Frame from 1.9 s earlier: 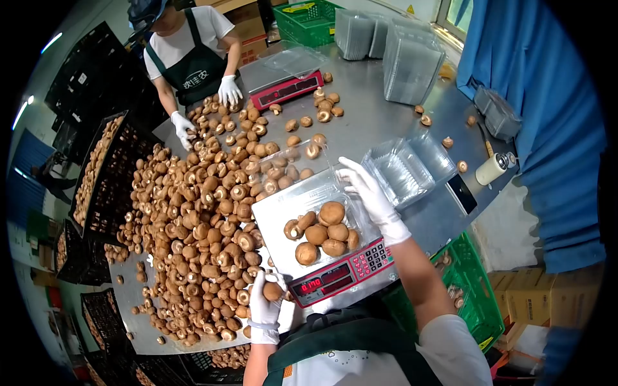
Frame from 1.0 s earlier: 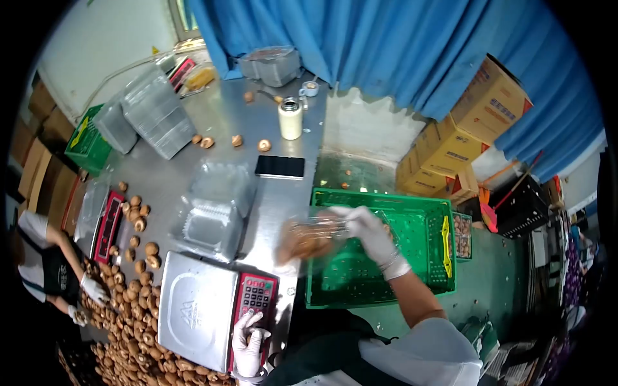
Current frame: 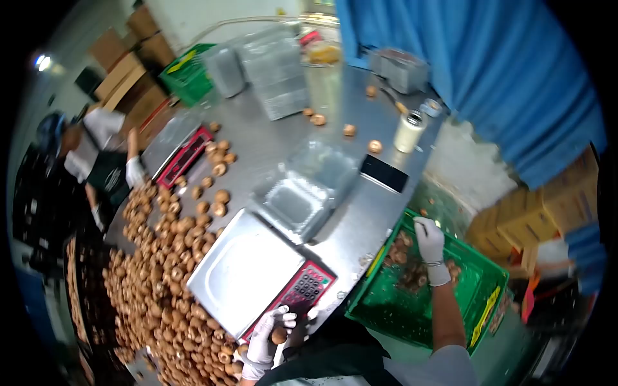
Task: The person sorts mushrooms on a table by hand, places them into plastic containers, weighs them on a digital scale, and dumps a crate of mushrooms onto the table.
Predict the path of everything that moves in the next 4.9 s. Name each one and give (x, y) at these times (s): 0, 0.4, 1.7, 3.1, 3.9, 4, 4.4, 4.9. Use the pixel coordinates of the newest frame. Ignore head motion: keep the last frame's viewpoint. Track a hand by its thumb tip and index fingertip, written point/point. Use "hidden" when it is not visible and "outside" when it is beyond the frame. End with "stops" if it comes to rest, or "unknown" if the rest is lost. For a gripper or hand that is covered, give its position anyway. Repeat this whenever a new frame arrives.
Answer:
open clear plastic clamshell container: (307, 188) (302, 190) (226, 292) (221, 299) stops
brown shiitake mushroom: (279, 335) (249, 334) (227, 312) stops
left hand: (270, 317)/(285, 310) (223, 342)/(232, 327) (193, 379)/(182, 376) outside outside outside outside outside/(174, 382)
right hand: (417, 228)/(418, 222) (285, 234)/(292, 232) (229, 344)/(216, 340) (187, 381)/(184, 377) outside outside (198, 381)/(188, 377) (174, 374)/(166, 371)

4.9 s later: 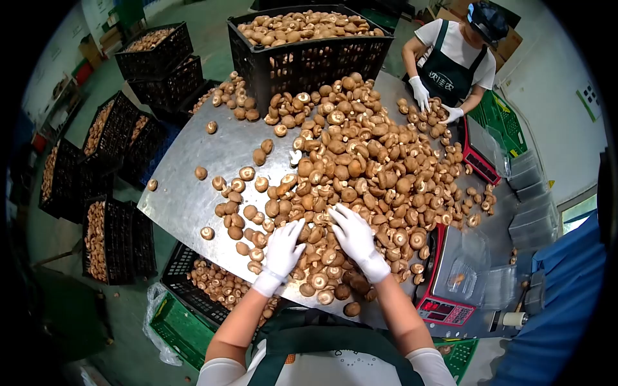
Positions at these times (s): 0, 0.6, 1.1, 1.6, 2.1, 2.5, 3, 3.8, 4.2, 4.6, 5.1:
brown shiitake mushroom: hidden hidden hidden hidden (243, 236) (233, 249) (228, 247) hidden hidden hidden hidden
pair of shiitake mushrooms: hidden hidden hidden hidden hidden hidden hidden (296, 237) (457, 263) (460, 287) (460, 287)
left hand: (303, 245)/(302, 221) (224, 271)/(209, 257) (238, 246)/(227, 238) (234, 256)/(225, 252) (206, 262)/(200, 257) (224, 242)/(234, 232) (214, 241)/(232, 233) (203, 272)/(196, 261) (245, 265)/(240, 252) (257, 271)/(251, 258) (272, 277)/(268, 256)
right hand: (335, 227)/(332, 214) (289, 244)/(287, 231) (240, 237)/(234, 226) (263, 211)/(260, 203) (245, 244)/(238, 228) (233, 240)/(235, 231) (272, 202)/(272, 191) (302, 222)/(285, 215) (464, 251)/(461, 244) (469, 265)/(476, 259) (293, 273)/(291, 248)

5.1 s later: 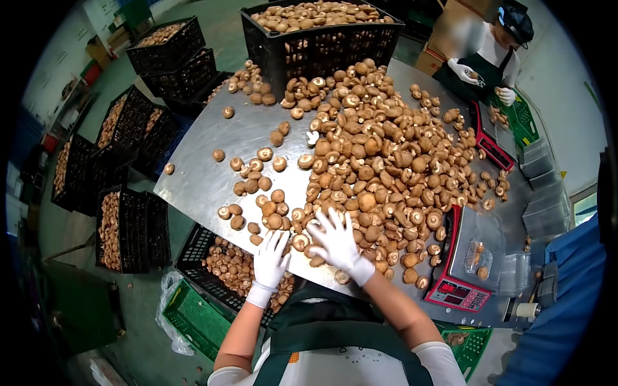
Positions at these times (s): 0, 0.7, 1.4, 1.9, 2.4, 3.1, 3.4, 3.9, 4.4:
handful of shiitake mushrooms: hidden hidden hidden hidden hidden (275, 235) (285, 233) (262, 242) (249, 262)
left hand: (289, 255)/(286, 233) (256, 260)/(249, 244) (289, 273)/(283, 252) (273, 275)/(268, 265) (287, 269)/(282, 254) (280, 244)/(269, 225) (270, 234)/(292, 232) (244, 237)/(260, 229) (235, 250)/(252, 248)
right hand: (311, 250)/(310, 225) (305, 244)/(309, 225) (300, 246)/(297, 230) (352, 246)/(357, 236) (350, 237)/(351, 225) (326, 219)/(321, 208) (335, 219)/(319, 222) (297, 242)/(293, 225) (323, 237)/(328, 212)

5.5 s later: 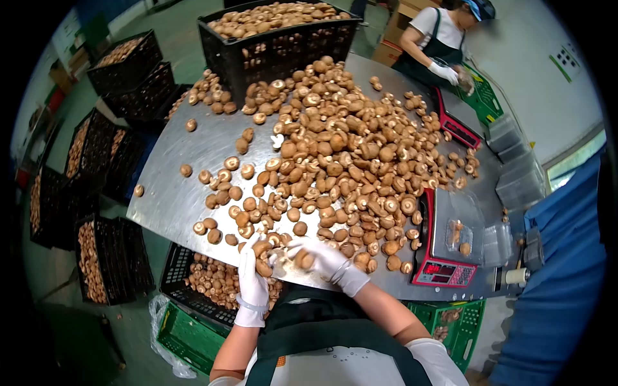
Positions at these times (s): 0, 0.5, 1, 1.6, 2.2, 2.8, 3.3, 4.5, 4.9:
handful of shiitake mushrooms: (263, 259) (350, 243) (469, 233) stops
pair of shiitake mushrooms: hidden hidden hidden (359, 262) (363, 259) (313, 284) hidden hidden hidden
left hand: (249, 251)/(258, 238) (297, 256)/(298, 239) (280, 263)/(276, 250) (330, 283)/(337, 255) (326, 287)/(332, 274) (301, 275)/(312, 277) (302, 249)/(300, 239) (225, 267)/(217, 264) (262, 285)/(250, 272)
right hand: (303, 243)/(289, 246) (370, 237)/(354, 230) (468, 226)/(483, 215) (349, 282)/(354, 259) (369, 256)/(360, 237) (310, 293)/(305, 273) (325, 224)/(326, 213) (329, 230)/(331, 211) (357, 215)/(324, 219)

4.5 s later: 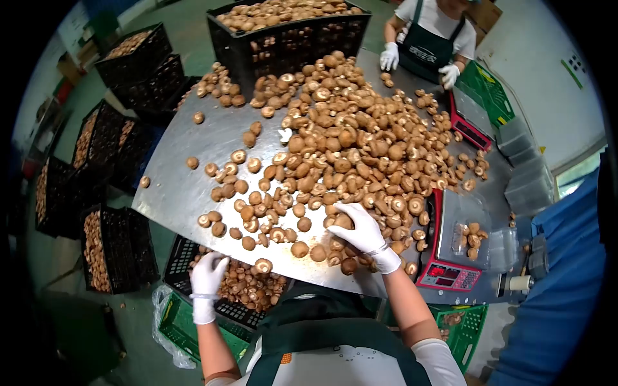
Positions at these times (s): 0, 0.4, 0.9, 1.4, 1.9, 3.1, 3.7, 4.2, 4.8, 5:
handful of shiitake mushrooms: (342, 224) (343, 234) (335, 243) (358, 249) (353, 248) (437, 229) (471, 235) stops
left hand: (228, 261)/(219, 257) (264, 280)/(253, 267) (285, 225)/(280, 195) (245, 255)/(232, 234) (230, 242)/(219, 230) (226, 260)/(223, 260) (253, 251)/(252, 246) (293, 209)/(283, 184) (274, 166)/(271, 158) (289, 140)/(281, 129)
right hand: (334, 228)/(337, 208) (363, 214)/(330, 216) (352, 221)/(321, 223) (380, 233)/(349, 231) (375, 231)/(345, 231) (464, 219)/(447, 210) (487, 224)/(487, 219) (296, 192)/(296, 159) (340, 182)/(338, 162) (347, 132)/(356, 111)

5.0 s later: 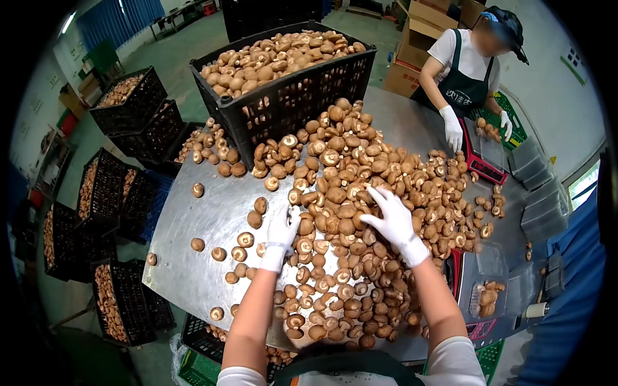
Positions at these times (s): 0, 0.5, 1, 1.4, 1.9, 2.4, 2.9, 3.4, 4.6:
handful of shiitake mushrooms: hidden (257, 213) (257, 213) (257, 213) (267, 230) (279, 249) (326, 298) (361, 318) (473, 312)
brown shiitake mushroom: hidden hidden hidden hidden hidden hidden (379, 288) (384, 331) (497, 322)
left hand: (298, 219)/(288, 204) (311, 248)/(310, 238) (311, 310)/(315, 294) (264, 339)/(265, 329) (268, 212)/(263, 192) (264, 238)/(281, 230) (310, 291)/(329, 283) (347, 307)/(368, 301) (469, 307)/(479, 294)
right hand: (362, 217)/(371, 189) (330, 258)/(332, 230) (340, 305)/(341, 284) (363, 297)/(367, 274) (363, 293)/(365, 272) (359, 303)/(360, 271) (396, 277)/(377, 270) (400, 324)/(397, 303) (492, 326)/(499, 313)

